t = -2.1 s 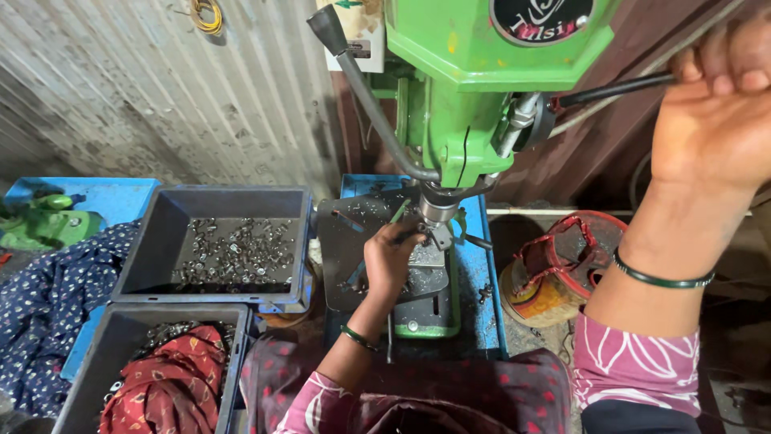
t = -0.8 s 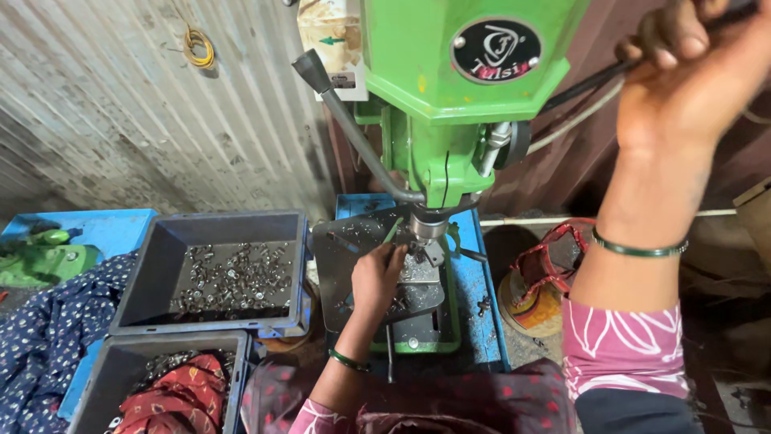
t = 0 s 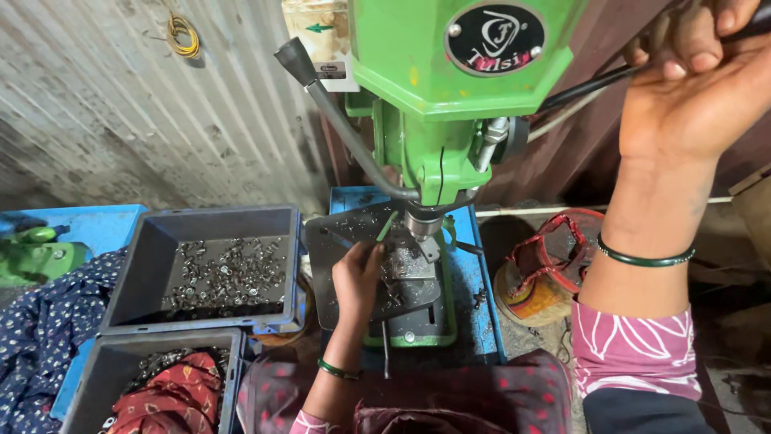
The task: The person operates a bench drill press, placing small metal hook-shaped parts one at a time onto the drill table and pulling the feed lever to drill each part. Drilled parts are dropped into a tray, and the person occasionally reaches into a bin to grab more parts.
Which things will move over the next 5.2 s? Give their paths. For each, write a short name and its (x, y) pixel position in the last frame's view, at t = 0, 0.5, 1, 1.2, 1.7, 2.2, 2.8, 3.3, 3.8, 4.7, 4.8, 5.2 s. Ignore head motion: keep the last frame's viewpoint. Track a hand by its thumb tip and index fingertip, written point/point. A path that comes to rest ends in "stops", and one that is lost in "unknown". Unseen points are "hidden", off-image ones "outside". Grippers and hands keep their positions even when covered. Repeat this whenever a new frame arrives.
black drill press feed lever: (629, 71) (627, 79) (608, 191) (608, 192) (620, 80) (629, 65) (621, 69) (621, 67) (622, 67) (610, 195) (611, 193) (626, 61)
small metal hook: (382, 245) (407, 246) (414, 250) (414, 250) (391, 245) hidden hidden hidden hidden hidden hidden hidden
small metal hook: hidden hidden hidden hidden hidden hidden (342, 262) (408, 240) (412, 245) (413, 250) (413, 250) (405, 245)
left hand: (382, 248)/(378, 248) (402, 257)/(398, 243) (403, 263)/(394, 230) (387, 266)/(391, 232) (391, 254)/(387, 242) (378, 292)/(366, 277) (347, 261)/(345, 249) (410, 246)/(399, 231) (416, 255)/(399, 244) (391, 253)/(385, 246) (385, 252)/(379, 249) (397, 244)/(391, 249)
right hand: outside/(694, 74) outside/(691, 85) (740, 260)/(665, 250) (739, 267)/(665, 254) (767, 58)/(700, 88) (733, 32)/(672, 72) (736, 29)/(675, 68) (748, 26)/(682, 65) (747, 26)/(680, 65) (727, 257)/(662, 252) (736, 257)/(663, 251) (745, 28)/(678, 62)

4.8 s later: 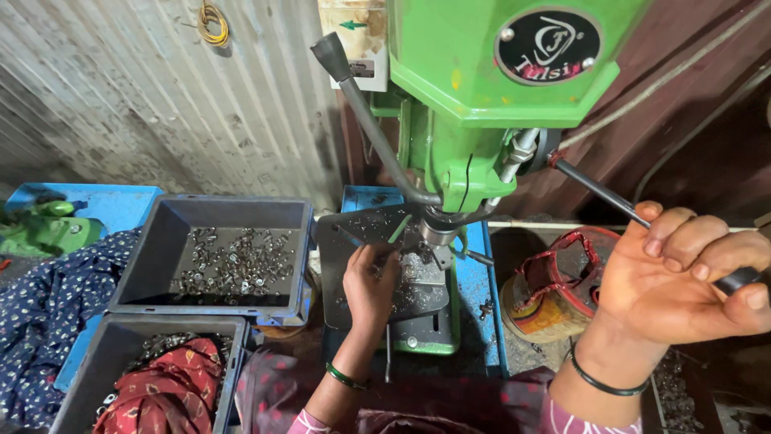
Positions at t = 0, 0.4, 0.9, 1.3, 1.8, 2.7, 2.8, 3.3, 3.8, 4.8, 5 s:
black drill press feed lever: (636, 215) (665, 80) (655, 83) (653, 112) (633, 213) (667, 88) (664, 89) (656, 95) (651, 97) (634, 213) (635, 213)
small metal hook: hidden hidden hidden hidden hidden hidden hidden (381, 262) (416, 252) (426, 254) (426, 254)
left hand: (396, 255)/(390, 251) (409, 247)/(402, 252) (406, 260)/(400, 250) (411, 260)/(408, 249) (408, 266)/(410, 234) (330, 255)/(312, 242) (354, 273)/(342, 255) (394, 272)/(378, 258) (418, 258)/(401, 246) (416, 276)/(401, 241) (410, 282)/(395, 244)
right hand: (767, 292)/(688, 278) outside/(721, 84) outside/(720, 86) outside/(716, 134) (757, 296)/(682, 280) outside/(705, 98) outside/(699, 101) outside/(702, 102) outside/(707, 107) (756, 288)/(680, 274) (757, 286)/(681, 273)

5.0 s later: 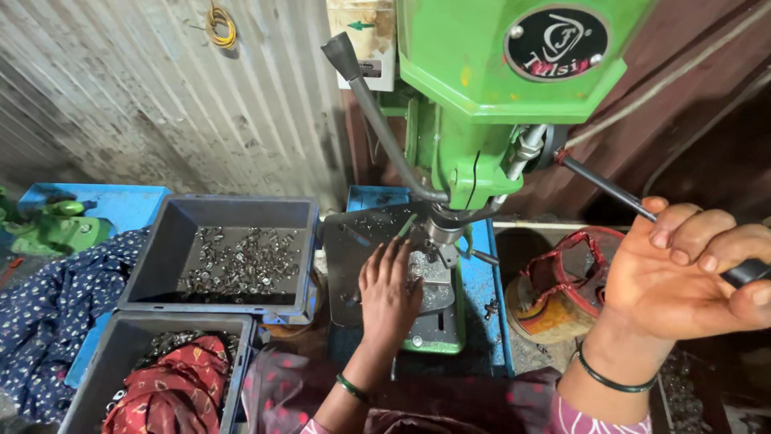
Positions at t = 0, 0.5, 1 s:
black drill press feed lever: (642, 211) (657, 66) (657, 67)
small metal hook: (431, 253) (422, 249) (414, 249)
left hand: (416, 281)/(400, 243) (413, 247)/(403, 255) (407, 256)/(402, 248)
right hand: (765, 284)/(688, 271) outside/(727, 47) outside/(726, 53)

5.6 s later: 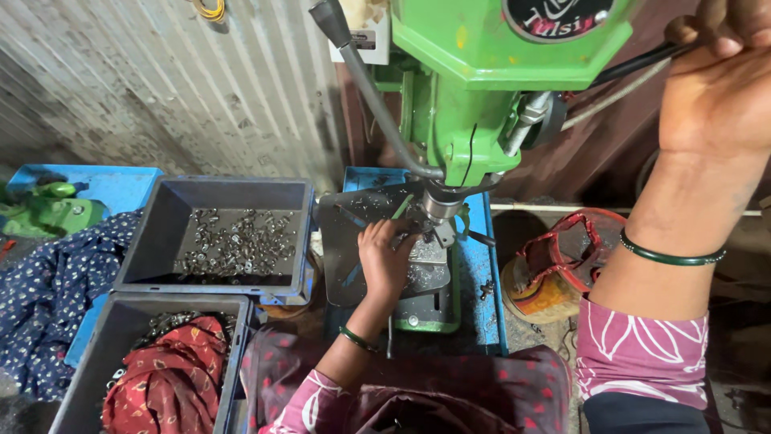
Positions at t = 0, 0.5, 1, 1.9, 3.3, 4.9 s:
black drill press feed lever: hidden hidden hidden (675, 48) (665, 59) (665, 110)
left hand: (417, 238)/(407, 229) (428, 236)/(415, 223) (418, 239)/(403, 217) (414, 223)/(405, 223) (420, 243)/(411, 234) (414, 235)/(413, 224)

